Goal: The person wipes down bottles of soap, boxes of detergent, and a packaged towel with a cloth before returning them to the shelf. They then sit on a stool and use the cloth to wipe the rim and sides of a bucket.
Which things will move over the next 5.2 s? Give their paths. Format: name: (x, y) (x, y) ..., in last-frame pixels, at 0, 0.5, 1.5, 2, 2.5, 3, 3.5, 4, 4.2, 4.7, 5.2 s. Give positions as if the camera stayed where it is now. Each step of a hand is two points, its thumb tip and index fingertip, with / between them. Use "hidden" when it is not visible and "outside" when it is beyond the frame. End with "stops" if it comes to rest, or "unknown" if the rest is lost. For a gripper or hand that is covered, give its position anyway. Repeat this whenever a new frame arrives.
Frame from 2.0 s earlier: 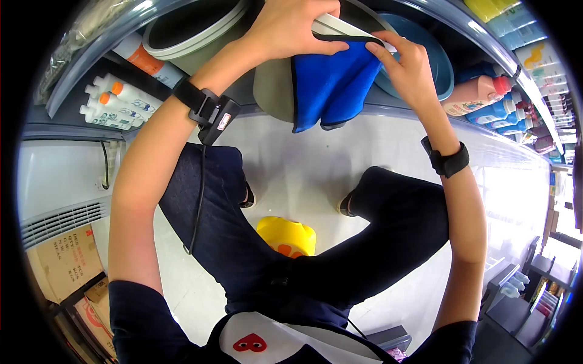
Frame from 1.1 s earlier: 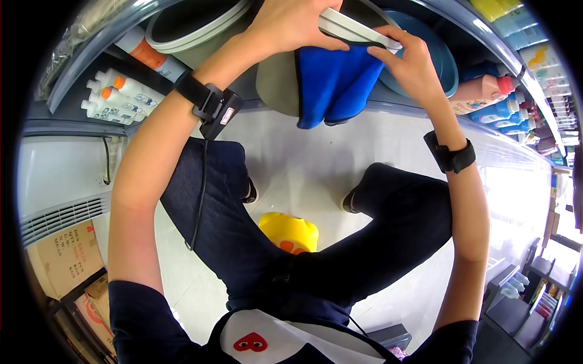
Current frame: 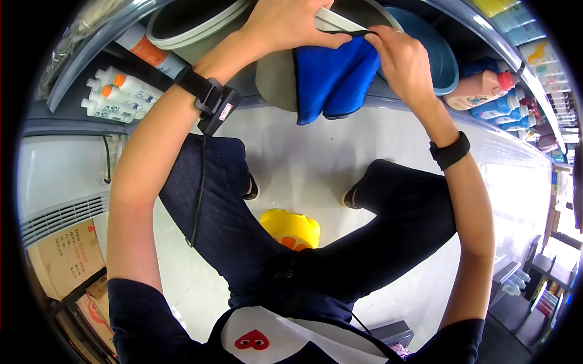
blue cloth with black trim: (333, 76) (338, 75) (335, 74) (339, 71) (316, 63) (333, 84) (370, 83) (361, 50) (362, 46) (370, 73) (381, 78)
gray bucket with white rim: (297, 53) (299, 54) (301, 51) (299, 51) (320, 28) (334, 31) (327, 33) (325, 37) (321, 36) (324, 42) (322, 42)
left hand: (343, 39)/(316, 14) (343, 34)/(317, 16) (348, 36)/(322, 15) (348, 30)/(311, 12) (328, 32)/(292, 15) (319, 26)/(289, 11) (319, 22)/(286, 14) (335, 20)/(285, 12) (336, 14)/(283, 11) (337, 18)/(292, 12) (326, 9)/(281, 15)
right hand: (367, 36)/(371, 32) (360, 28)/(371, 32) (369, 32)/(370, 29) (367, 28)/(376, 17) (300, 97)/(324, 39) (336, 79)/(317, 67) (370, 67)/(373, 59) (373, 53)/(366, 13) (371, 46)/(369, 6) (376, 47)/(371, 27) (387, 49)/(385, 32)

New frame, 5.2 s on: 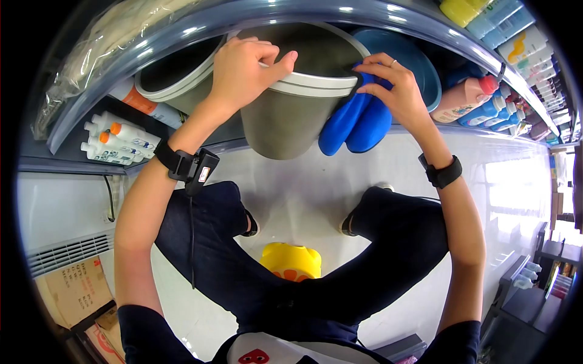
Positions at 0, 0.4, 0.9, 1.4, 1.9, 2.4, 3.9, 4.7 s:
blue cloth with black trim: (357, 118) (330, 118) (330, 121) (332, 119) (331, 118) (329, 119) (327, 120) (342, 118)
gray bucket with white rim: (296, 94) (289, 97) (285, 98) (287, 98) stops
left hand: (296, 59)/(254, 70) (297, 56)/(279, 68) (295, 57)/(276, 71) (296, 57)/(277, 71) (293, 56)/(276, 69) (293, 56)/(276, 70) (292, 57)/(275, 70) (276, 54)/(269, 61)
right hand: (361, 87)/(357, 69) (311, 88)/(322, 72) (331, 77)/(330, 65) (331, 88)/(323, 69) (327, 79)/(325, 70) (332, 73)/(328, 67) (329, 79)/(328, 66) (349, 84)/(348, 68)

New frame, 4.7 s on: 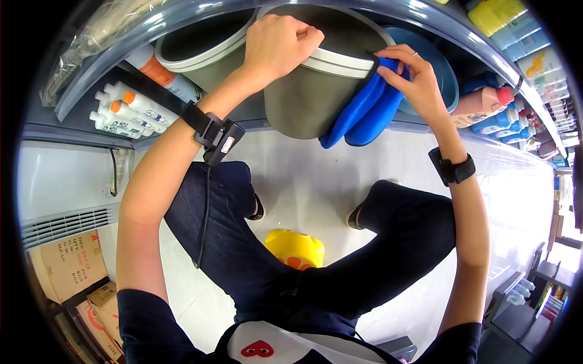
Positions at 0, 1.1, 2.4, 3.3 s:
left hand: (312, 35)/(302, 41) (311, 33)/(294, 47) (311, 30)/(293, 47) (353, 89)/(337, 61)
right hand: (380, 74)/(379, 58) (367, 78)/(379, 59) unknown

